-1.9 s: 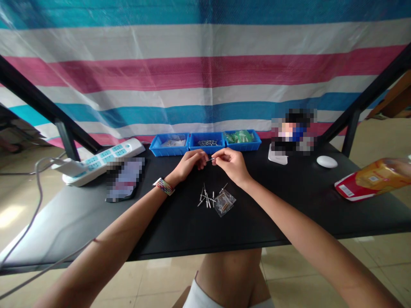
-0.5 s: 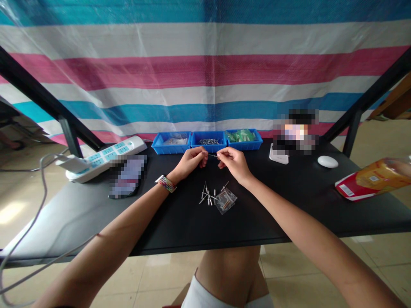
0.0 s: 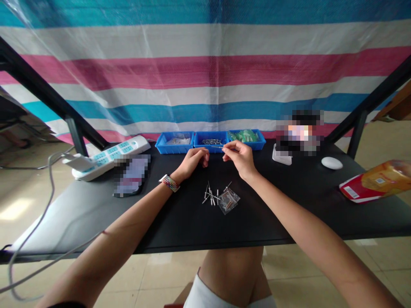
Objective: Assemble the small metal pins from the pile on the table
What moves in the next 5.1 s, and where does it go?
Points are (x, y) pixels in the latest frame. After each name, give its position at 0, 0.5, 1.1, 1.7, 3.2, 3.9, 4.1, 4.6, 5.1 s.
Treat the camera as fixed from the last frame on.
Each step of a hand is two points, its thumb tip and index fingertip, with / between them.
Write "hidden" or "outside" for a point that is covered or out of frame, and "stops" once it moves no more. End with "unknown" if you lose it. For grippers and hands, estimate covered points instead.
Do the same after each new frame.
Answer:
small clear plastic bag: (229, 199) (229, 199) (232, 194) (218, 159) (217, 157) (185, 138) hidden hidden hidden
small clear plastic bag: (227, 204) (227, 204) (227, 204) (227, 204) (227, 204) (227, 204) (227, 204) (225, 199) (217, 158)
left hand: (209, 151)/(207, 161) (209, 152)/(207, 161) (210, 152)/(207, 161) (218, 159)/(214, 160) (212, 154)/(209, 165) (208, 159)/(208, 163) (209, 159)/(209, 163) (209, 160)/(209, 165) (214, 158)/(215, 161)
right hand: (222, 148)/(224, 149) (229, 184)/(225, 182) (241, 189)/(235, 193) (218, 153)/(218, 151) (219, 157)/(225, 155) (189, 131)/(194, 134) (201, 136)/(199, 139) (239, 206)/(231, 205) (220, 155)/(225, 158)

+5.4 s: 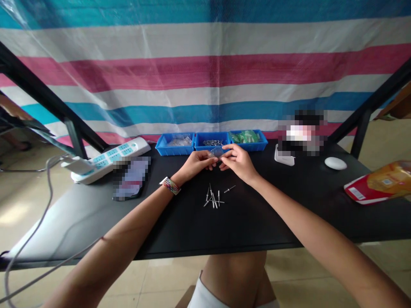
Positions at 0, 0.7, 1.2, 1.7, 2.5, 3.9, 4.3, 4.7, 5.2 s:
small clear plastic bag: (217, 153) (223, 158) (220, 159) (209, 141) hidden hidden hidden hidden hidden
thin metal pin: (229, 189) (229, 189) (229, 189) (229, 189) (224, 177) (219, 162) (219, 161) (218, 158) hidden
left hand: (220, 160)/(214, 163) (218, 161)/(217, 155) (218, 161)/(217, 157) (206, 145)/(202, 147) (178, 137)/(177, 147) (214, 161)/(211, 165) (217, 160)/(211, 166) (215, 155)/(210, 166) (212, 157)/(209, 166)
right hand: (220, 158)/(221, 151) (224, 155)/(227, 158) (223, 156)/(223, 156) (222, 162)/(222, 159) (228, 182)/(222, 180) (221, 160)/(225, 163) (221, 161)/(226, 160) (221, 158)/(226, 158) (220, 175)/(218, 175)

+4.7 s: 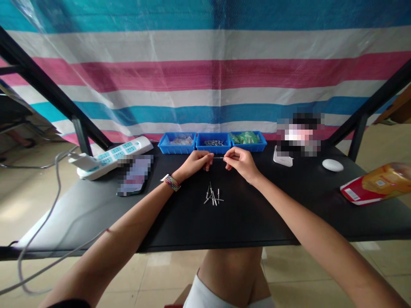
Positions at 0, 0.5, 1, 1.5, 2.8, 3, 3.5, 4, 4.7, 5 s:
thin metal pin: (212, 192) (212, 192) (217, 183) (217, 171) (219, 160) (218, 160) (220, 160) (219, 159) hidden hidden
right hand: (221, 157)/(226, 157) (220, 174)/(217, 174) (222, 179)/(216, 182) (224, 173)/(216, 170) (222, 157)/(225, 163) (221, 157)/(224, 162) (223, 161)/(226, 160) (223, 161)/(227, 160) (219, 174)/(216, 175) (224, 194)/(220, 195)

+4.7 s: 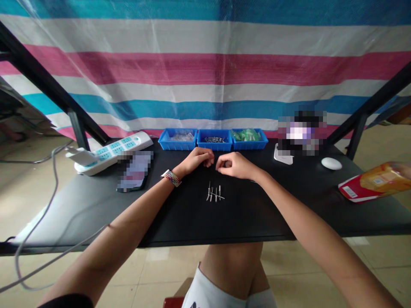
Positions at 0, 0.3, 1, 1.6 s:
thin metal pin: (220, 192) (220, 191) (221, 159) (220, 156)
right hand: (221, 170)/(218, 172) (226, 191)/(221, 191) (224, 159)/(224, 157) (222, 155)/(224, 158)

